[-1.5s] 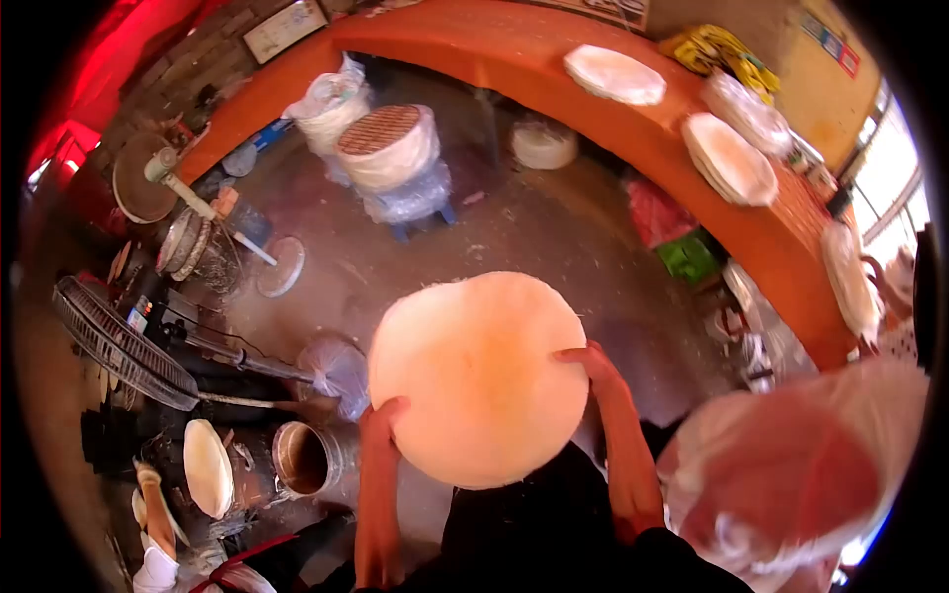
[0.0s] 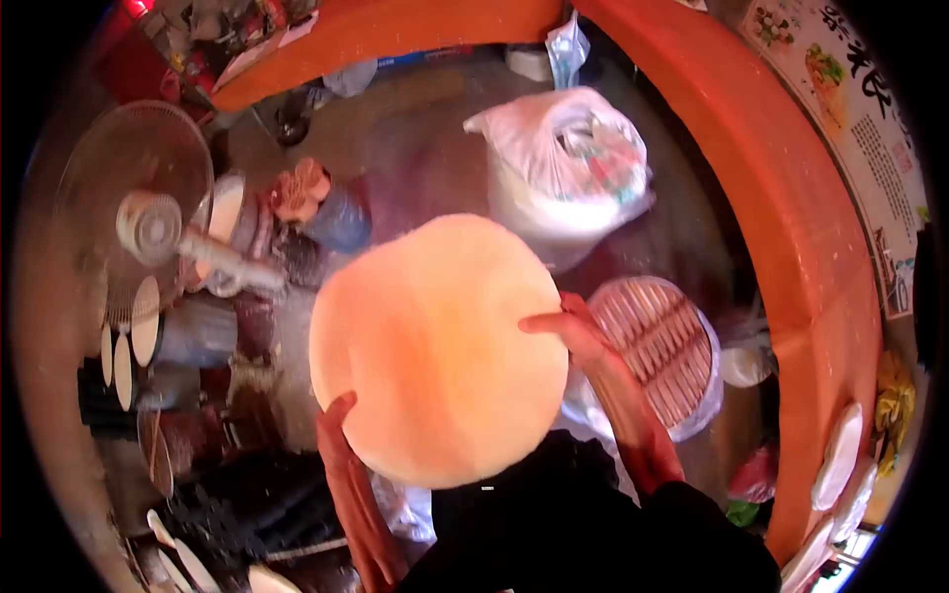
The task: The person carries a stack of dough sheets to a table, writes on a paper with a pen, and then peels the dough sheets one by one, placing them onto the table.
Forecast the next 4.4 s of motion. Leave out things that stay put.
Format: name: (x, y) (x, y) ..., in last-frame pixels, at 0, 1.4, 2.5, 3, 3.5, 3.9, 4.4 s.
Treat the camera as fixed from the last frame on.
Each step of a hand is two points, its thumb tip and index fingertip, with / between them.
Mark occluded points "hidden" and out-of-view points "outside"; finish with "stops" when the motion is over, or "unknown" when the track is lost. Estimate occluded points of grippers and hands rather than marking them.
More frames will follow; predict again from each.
stack of round dough sheets: (439, 351) (493, 5) outside outside hidden hidden hidden
left hand: (348, 395)/(357, 373) outside outside/(489, 1) (377, 38)/(375, 44) (337, 53)/(336, 58) (288, 41)/(284, 44) (258, 48)/(251, 49)
right hand: (526, 325)/(511, 308) outside outside outside (352, 8)/(353, 9) (283, 22)/(283, 23) (260, 46)/(260, 46)

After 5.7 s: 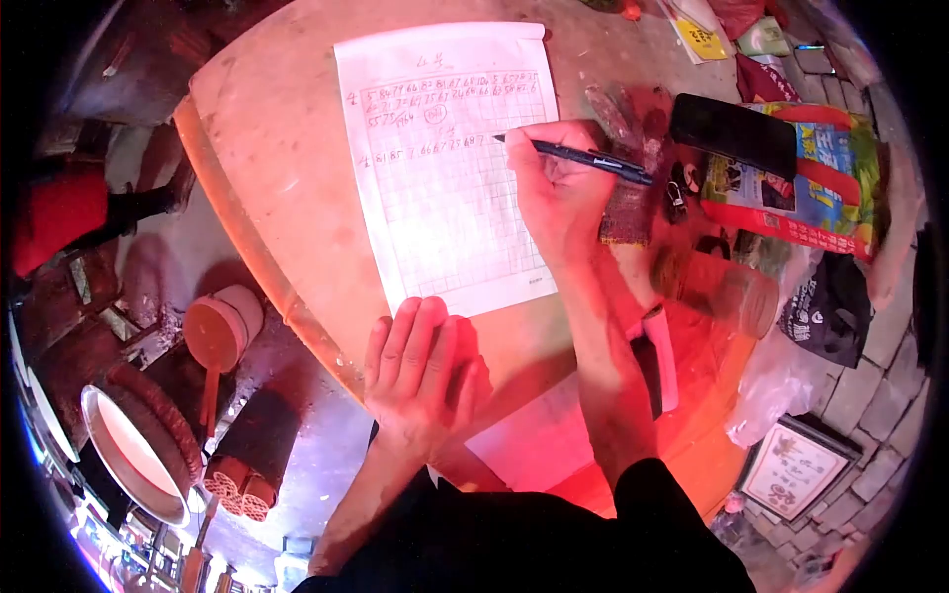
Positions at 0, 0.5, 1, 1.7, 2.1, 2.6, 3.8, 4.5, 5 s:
black pen: (575, 156) (569, 153) (573, 151) (575, 150) (576, 150) (577, 273) hidden hidden hidden
left hand: (467, 366)/(448, 322) (466, 365)/(446, 320) (465, 366)/(447, 318) (466, 365)/(449, 319) (466, 364)/(448, 317) (476, 377)/(459, 331) outside/(591, 588) outside/(626, 591) (622, 586)/(620, 582)
right hand: (509, 139)/(521, 138) (502, 138)/(514, 138) (506, 140)/(518, 137) (512, 137)/(523, 136) (513, 137)/(524, 138) (553, 317)/(584, 281) outside outside outside

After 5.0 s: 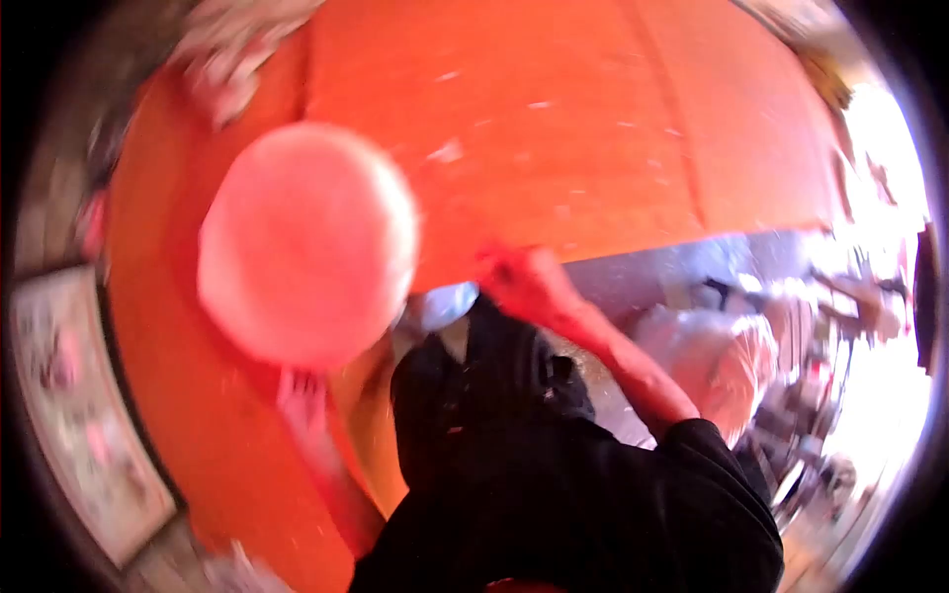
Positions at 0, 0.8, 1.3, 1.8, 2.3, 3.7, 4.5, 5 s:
stack of round dough sheets: (308, 245) (288, 265) (292, 266) (290, 259) (294, 258) (295, 260) (302, 248) (301, 246)
thin round dough sheet: hidden (283, 265) (288, 261) (415, 55) stops
thin round dough sheet: hidden hidden hidden hidden (294, 250) (295, 258) (296, 247) (463, 47)
left hand: (286, 375)/(292, 358) (257, 359)/(252, 342) (268, 361)/(252, 342) (265, 358)/(247, 343) (270, 349)/(252, 332) (254, 339)/(255, 328) (268, 356)/(267, 342) (262, 358)/(254, 338)
right hand: (482, 271)/(479, 253) (281, 366)/(262, 338) (270, 329)/(260, 319) outside (269, 303)/(255, 283) (279, 332)/(274, 321) (265, 293)/(262, 278) (523, 4)/outside

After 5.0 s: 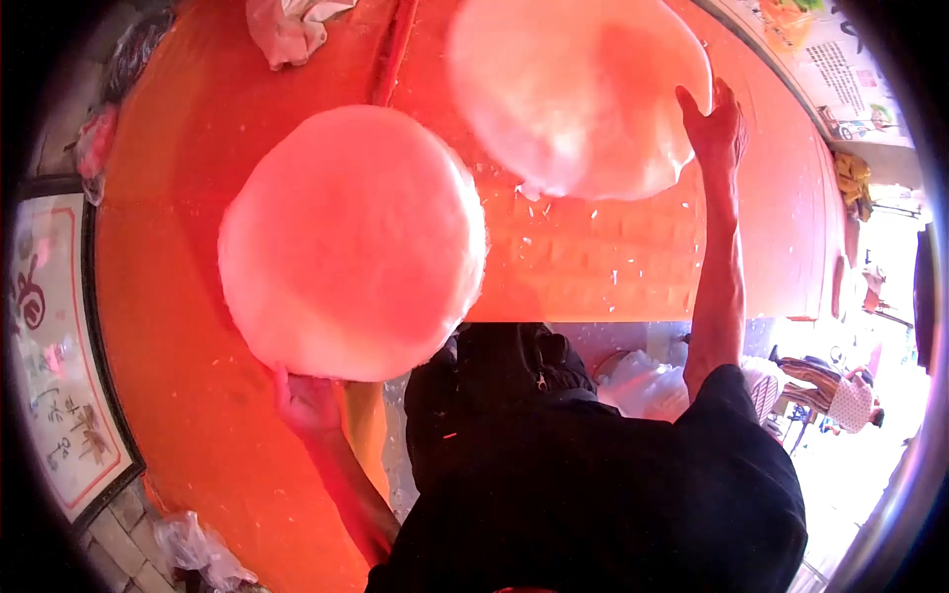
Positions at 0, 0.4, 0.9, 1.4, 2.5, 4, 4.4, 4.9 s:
thin round dough sheet: (578, 86) (599, 114) stops
thin round dough sheet: hidden (343, 238) (345, 241) (518, 23) (565, 22) stops
thin round dough sheet: hidden hidden hidden hidden (338, 233) outside outside outside
left hand: (291, 360)/(282, 334) (301, 328)/(284, 306) (290, 351)/(290, 339) (295, 366)/(283, 344) (298, 358)/(293, 343) (298, 370)/(301, 361) (319, 370)/(326, 363) (340, 377)/(360, 334)
right hand: (668, 84)/(689, 74) (337, 306)/(326, 282) (329, 306)/(325, 288) (633, 44)/(640, 43) (315, 261)/(318, 252) outside (491, 25)/(492, 12) (393, 334)/(373, 313)

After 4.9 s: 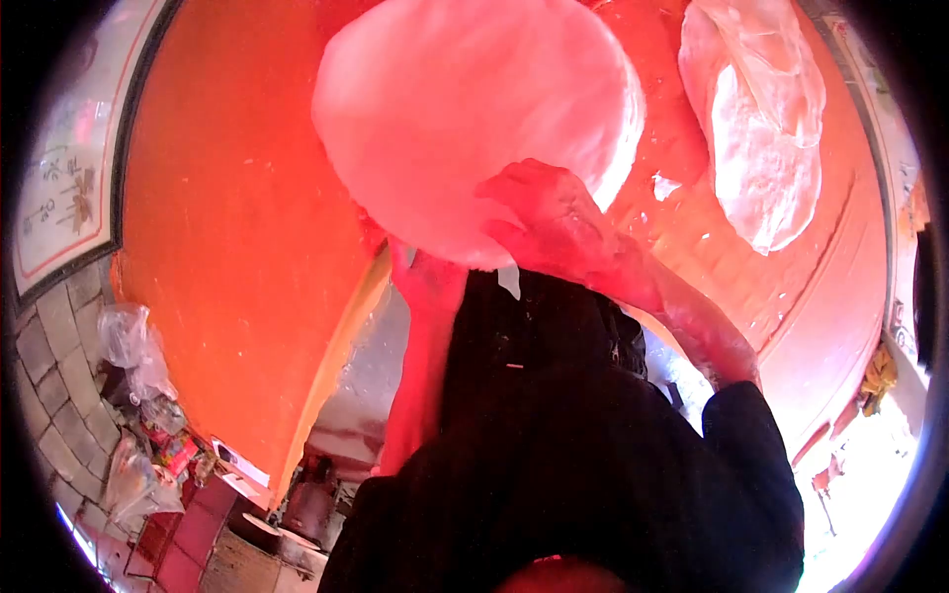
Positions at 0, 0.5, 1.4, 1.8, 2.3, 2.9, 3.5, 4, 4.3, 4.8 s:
stack of round dough sheets: (477, 125) (472, 123) (473, 124) (476, 119) (431, 146) (415, 149) (401, 161) (408, 162) (403, 164) (412, 162)
thin round dough sheet: (477, 122) (463, 126) (459, 127) (469, 110) outside (686, 26) stops
thin round dough sheet: hidden hidden hidden hidden hidden (412, 145) (395, 156) (396, 163) (404, 155) (415, 155)
left hand: (389, 238)/(433, 204) (395, 238)/(392, 210) (400, 222)/(379, 195) (411, 228)/(396, 196) (318, 240)/(327, 210) (317, 265)/(312, 228) (321, 275)/(303, 216) (336, 254)/(316, 210) (327, 275)/(309, 219) (337, 246)/(316, 204)
right hand: (494, 226)/(488, 192) (469, 218)/(458, 191) (450, 212)/(450, 190) (450, 191)/(458, 182) unknown

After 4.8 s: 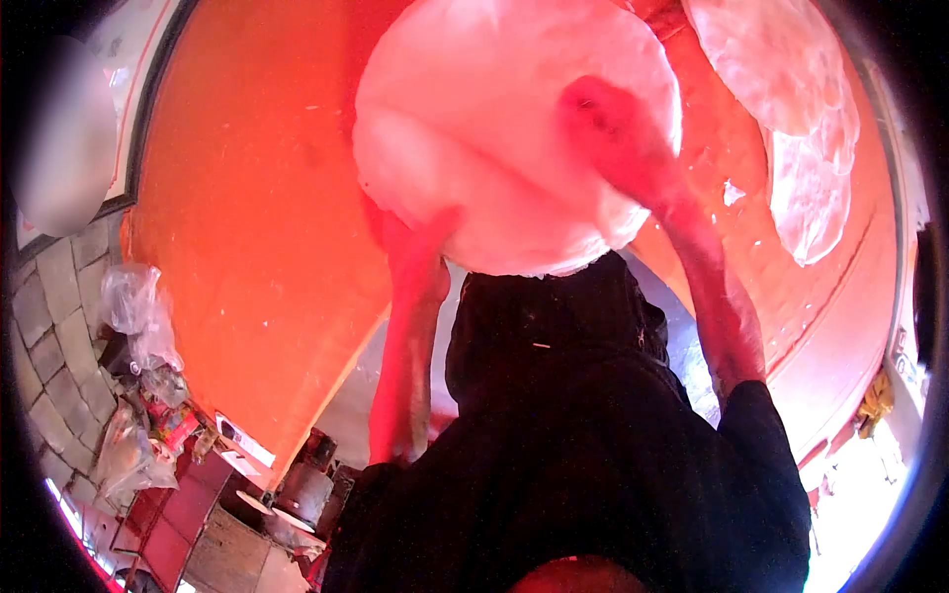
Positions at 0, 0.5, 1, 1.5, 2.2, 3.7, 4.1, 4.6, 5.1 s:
stack of round dough sheets: (517, 130) (541, 118) (527, 120) (542, 120) (521, 121) (474, 124) (484, 126) (511, 129) (491, 122)
thin round dough sheet: (517, 125) (536, 109) (769, 184) (778, 186) stops
thin round dough sheet: hidden hidden hidden hidden (609, 97) (835, 158) (855, 165) (855, 165) hidden
thin round dough sheet: hidden hidden hidden hidden hidden (514, 115) (514, 115) (549, 116) (854, 152)
left hand: (455, 200)/(420, 154) (449, 239)/(450, 188) (443, 221)/(432, 183) (441, 214)/(420, 160) (425, 202)/(410, 169) (410, 233)/(417, 205) (396, 229)/(410, 206) (399, 222)/(414, 200) (397, 213)/(412, 194)
right hand: (544, 142)/(547, 139) (570, 119)/(570, 119) (795, 267)/(789, 273) (673, 200)/(677, 166) (609, 105)/(609, 95) (847, 219)/(845, 230) (808, 151)/(805, 136) (721, 80)/(721, 85) (875, 274)/(874, 267)

